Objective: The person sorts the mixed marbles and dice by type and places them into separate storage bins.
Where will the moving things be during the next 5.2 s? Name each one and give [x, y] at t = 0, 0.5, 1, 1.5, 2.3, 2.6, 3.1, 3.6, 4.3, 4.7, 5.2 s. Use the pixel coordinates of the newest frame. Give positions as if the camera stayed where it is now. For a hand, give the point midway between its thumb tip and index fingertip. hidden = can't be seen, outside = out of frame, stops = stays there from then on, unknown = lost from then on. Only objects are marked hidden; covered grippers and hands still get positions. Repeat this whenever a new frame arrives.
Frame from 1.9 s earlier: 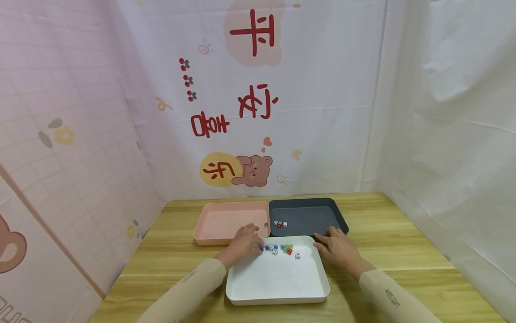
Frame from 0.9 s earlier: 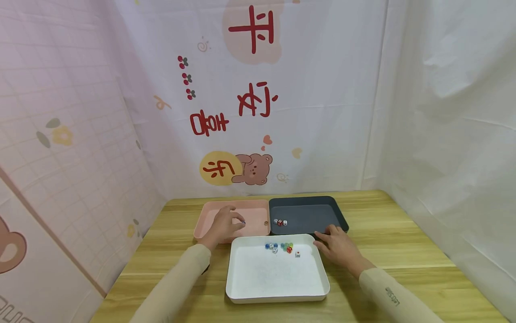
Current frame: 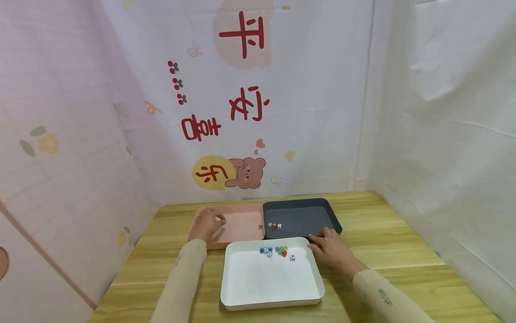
dark blue marble: [224, 222] [215, 219] [205, 216] stops
blue marble: [262, 250] [262, 250] [262, 250] [262, 250] [262, 250] [262, 250] [261, 251] [259, 244] [244, 231] [235, 226] [230, 221]
left hand: [224, 222] [221, 220] [235, 224] [252, 235] [264, 250] [263, 253] [260, 256] [260, 249] [245, 233] [236, 227] [231, 222]

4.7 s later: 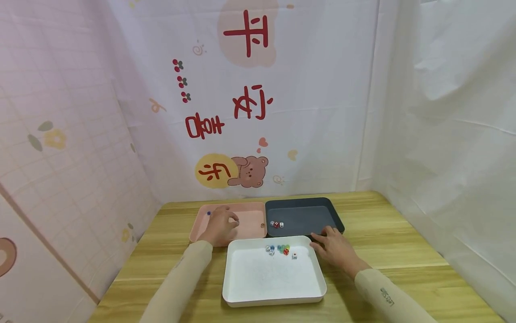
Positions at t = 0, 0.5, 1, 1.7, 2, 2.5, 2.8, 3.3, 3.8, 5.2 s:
blue marble: [237, 223] [233, 219] [260, 212] stops
left hand: [238, 225] [234, 220] [234, 219] [235, 220] [233, 223] [230, 235] [231, 246] [229, 251] stops
right hand: [313, 242] [313, 241] [313, 242] [313, 242] [313, 242] [313, 242] [313, 242] [313, 242] [306, 241] [295, 260]

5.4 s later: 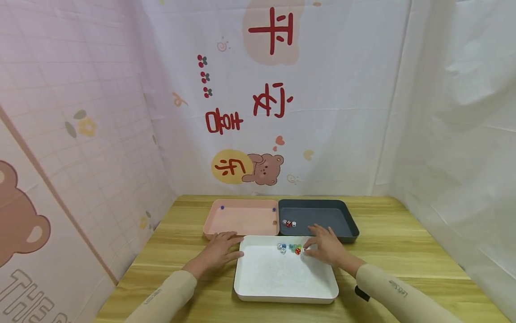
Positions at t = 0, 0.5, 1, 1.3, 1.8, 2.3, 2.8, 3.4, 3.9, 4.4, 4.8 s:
white die: [303, 250] [307, 234] [309, 222] [310, 221] [307, 221] [301, 226] stops
right hand: [306, 255] [309, 238] [311, 225] [312, 225] [309, 224] [310, 224] [309, 224] [303, 237] [301, 254] stops

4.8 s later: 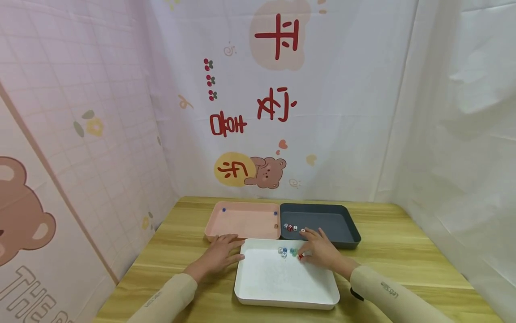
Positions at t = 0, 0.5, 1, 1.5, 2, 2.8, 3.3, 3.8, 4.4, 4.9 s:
red die: [301, 256] [301, 246] [307, 233] [317, 228] [315, 228] [306, 233] stops
right hand: [302, 261] [302, 251] [309, 238] [317, 233] [315, 232] [313, 227] [311, 227] [304, 238] [303, 255] [303, 259]

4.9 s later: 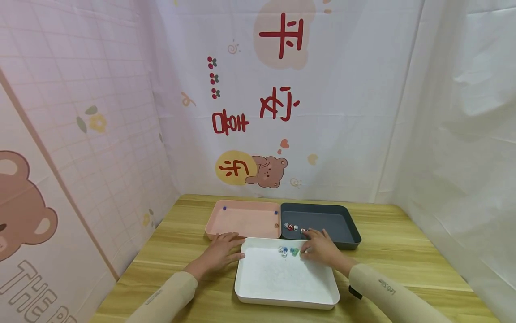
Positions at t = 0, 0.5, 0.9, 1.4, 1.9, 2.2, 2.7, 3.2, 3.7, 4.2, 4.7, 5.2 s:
yellow-green marble: [302, 252] [297, 243] [286, 230] [275, 219] [267, 221] [267, 221] [273, 215] stops
right hand: [303, 258] [298, 248] [287, 234] [276, 221] [269, 224] [268, 225] [272, 220] [281, 220] [291, 235] [297, 250] [300, 255] [300, 254]

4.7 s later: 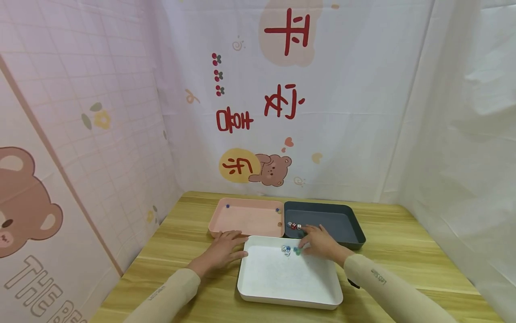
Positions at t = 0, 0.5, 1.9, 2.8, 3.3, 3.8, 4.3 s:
pale green marble: [300, 249] [301, 248] [279, 219] [269, 221] [274, 221] stops
right hand: [303, 254] [303, 253] [280, 221] [268, 225] [270, 218] [276, 219] [283, 220]

